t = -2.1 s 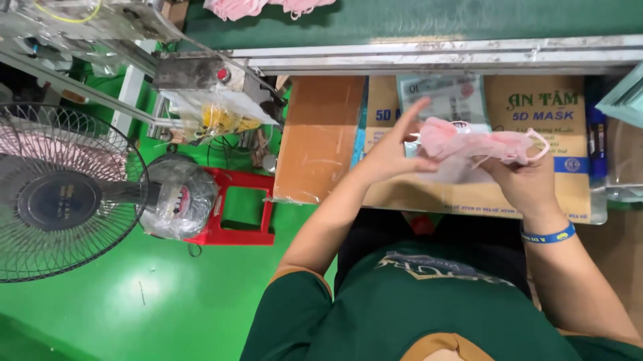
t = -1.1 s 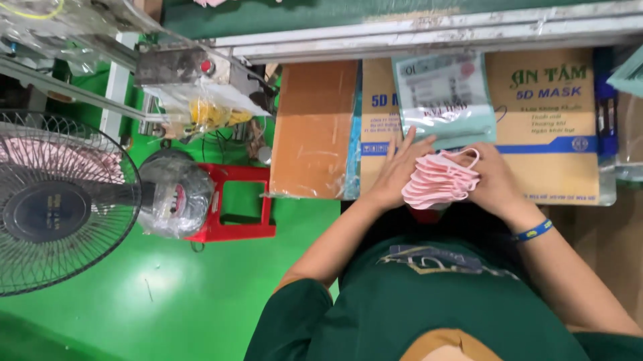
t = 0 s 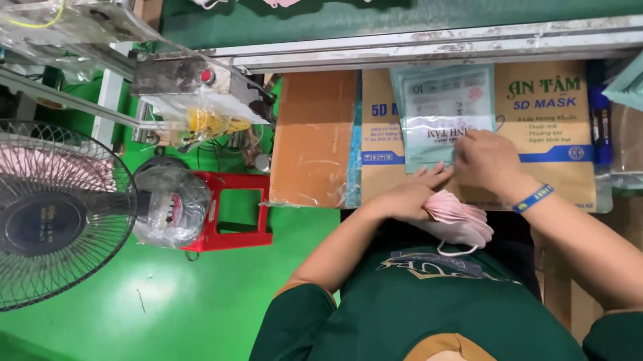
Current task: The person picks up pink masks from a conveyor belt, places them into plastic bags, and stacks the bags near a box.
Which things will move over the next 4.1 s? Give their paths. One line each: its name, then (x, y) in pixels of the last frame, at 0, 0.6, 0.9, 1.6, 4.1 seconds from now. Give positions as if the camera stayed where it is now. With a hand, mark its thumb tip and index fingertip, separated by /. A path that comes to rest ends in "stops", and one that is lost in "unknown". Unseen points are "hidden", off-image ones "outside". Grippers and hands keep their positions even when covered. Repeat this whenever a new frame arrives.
stack of pink masks: (457, 221) (460, 216) (427, 170) (483, 160) hidden
teal plastic mask bag: (447, 122) (455, 124) (458, 141) (474, 164) hidden
left hand: (432, 217)/(453, 177) (436, 211)/(454, 192) (404, 175)/(415, 160) (441, 183)/(456, 173) outside
right hand: (459, 154)/(463, 151) (455, 152)/(443, 143) (470, 153)/(462, 141) (435, 210)/(428, 184) (512, 139)/(496, 133)

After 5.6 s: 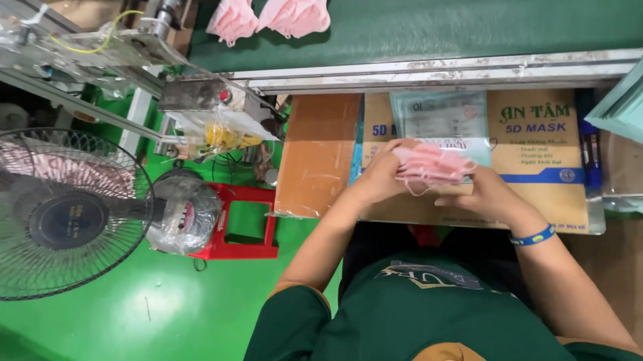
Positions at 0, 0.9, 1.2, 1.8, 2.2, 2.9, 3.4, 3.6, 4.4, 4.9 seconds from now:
stack of pink masks: (432, 166) (427, 181) (440, 193) (398, 185) (428, 223) (401, 177) (446, 147) (450, 149) (435, 215) (458, 219)
teal plastic mask bag: (442, 122) (442, 122) (442, 122) (442, 122) (447, 130) (451, 139) (477, 147) (457, 153) (455, 217) (482, 223)
left hand: (426, 191)/(435, 160) (428, 208)/(420, 162) (435, 202)/(433, 173) (388, 196)/(395, 181) (426, 229)/(431, 216) (408, 178)/(413, 163) (437, 176)/(449, 167) (439, 181)/(452, 172) (445, 205)/(444, 197) (449, 208)/(449, 199)
right hand: (440, 203)/(439, 167) (451, 200)/(448, 168) (447, 208)/(444, 182) (465, 171)/(458, 150) (463, 168)/(463, 160) (458, 167)/(450, 148) (444, 186)/(445, 153) (436, 201)/(433, 172) (469, 203)/(465, 191) (498, 205)/(494, 196)

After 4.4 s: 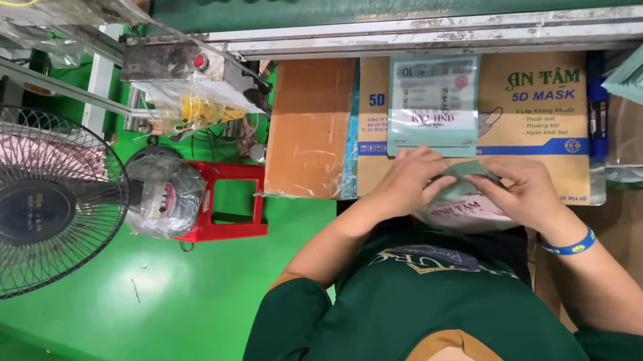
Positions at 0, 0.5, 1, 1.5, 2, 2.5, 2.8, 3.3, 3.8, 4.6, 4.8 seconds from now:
stack of pink masks: (464, 211) (496, 214) (484, 210) outside hidden hidden hidden hidden hidden hidden hidden
stack of pink masks: outside outside outside outside outside outside (456, 88) (439, 157) (444, 167) (468, 151) (469, 145)
teal plastic mask bag: (464, 199) (495, 204) (488, 205) outside outside stops
left hand: (451, 186)/(450, 177) (456, 188)/(456, 179) (448, 192)/(440, 184) (379, 123)/(378, 103) outside outside (463, 131)/(462, 83) (431, 167)/(432, 140) (439, 184)/(439, 123) (452, 167)/(442, 141) (439, 188)/(437, 128)
right hand: (476, 182)/(472, 169) (509, 183)/(505, 174) (515, 181)/(517, 187) (632, 71)/outside (550, 131)/(541, 120) (464, 71)/outside (450, 140)/(471, 73) (451, 167)/(456, 136) (450, 178)/(451, 147) (458, 187)/(467, 162) (447, 177)/(450, 154)

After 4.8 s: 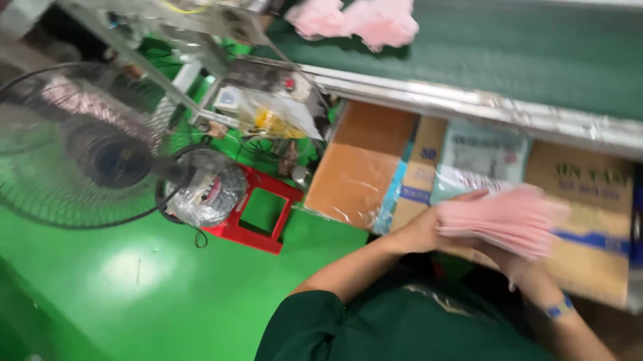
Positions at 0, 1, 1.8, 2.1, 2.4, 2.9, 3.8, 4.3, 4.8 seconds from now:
stack of pink masks: (502, 221) (467, 272) (491, 221) (508, 252) (523, 280) (495, 277) hidden hidden hidden
stack of pink masks: (382, 22) (382, 22) (382, 22) (382, 22) (382, 22) (382, 22) (391, 27) (489, 80) (494, 194)
teal plastic mask bag: (482, 163) (494, 199) (495, 222) (481, 280) (511, 266) (490, 269) hidden hidden hidden
left hand: (470, 248)/(478, 199) (447, 265)/(471, 240) (446, 238)/(459, 231) (475, 286)/(478, 275) (494, 245)/(496, 220) (467, 250)/(463, 242) (392, 56)/(409, 12) (475, 103)/(476, 74) (481, 216)/(486, 162)
right hand: (469, 249)/(476, 229) (474, 210)/(465, 203) (454, 252)/(462, 220) (480, 277)/(479, 250) (509, 260)/(505, 246) (508, 260)/(509, 248) (629, 266)/(612, 269) (473, 179)/(519, 125) unknown

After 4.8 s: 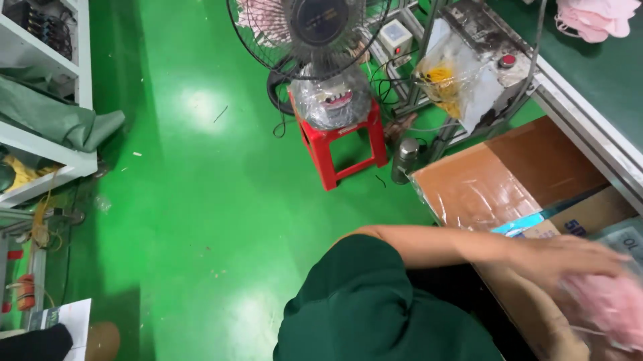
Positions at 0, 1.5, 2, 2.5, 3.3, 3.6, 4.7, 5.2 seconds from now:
stack of pink masks: (608, 306) (562, 337) (535, 354) (542, 353) (624, 298) outside outside hidden
teal plastic mask bag: (634, 284) (634, 284) (625, 281) outside outside outside outside outside
left hand: (566, 312)/(620, 269) (497, 309)/(534, 286) (500, 328)/(526, 335) (503, 331)/(521, 335) (532, 301)/(545, 296) outside (552, 294)/(555, 287) (544, 294)/(539, 294)

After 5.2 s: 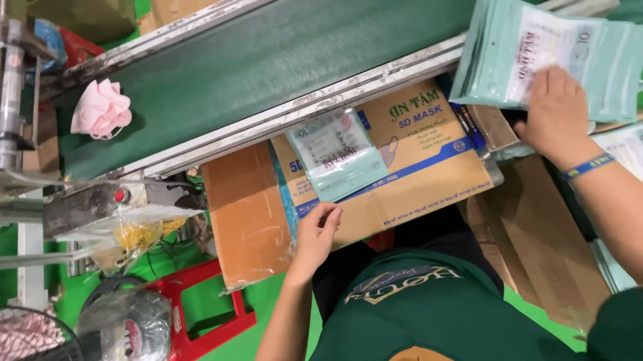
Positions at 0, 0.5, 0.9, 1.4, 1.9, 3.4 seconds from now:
pile of filled teal mask bags: (543, 60) (424, 170) (359, 190) (357, 192) (361, 236) (352, 138)
left hand: (338, 212)/(340, 212) (354, 182)/(356, 163) (334, 210)/(326, 202) (325, 217)/(299, 203) (188, 214)/(185, 209) (306, 134)/(300, 124)
right hand: (526, 119)/(544, 70) (451, 171)/(409, 160) (396, 187)/(383, 190) (374, 199)/(369, 191) (380, 233)/(358, 213) (390, 143)/(421, 113)

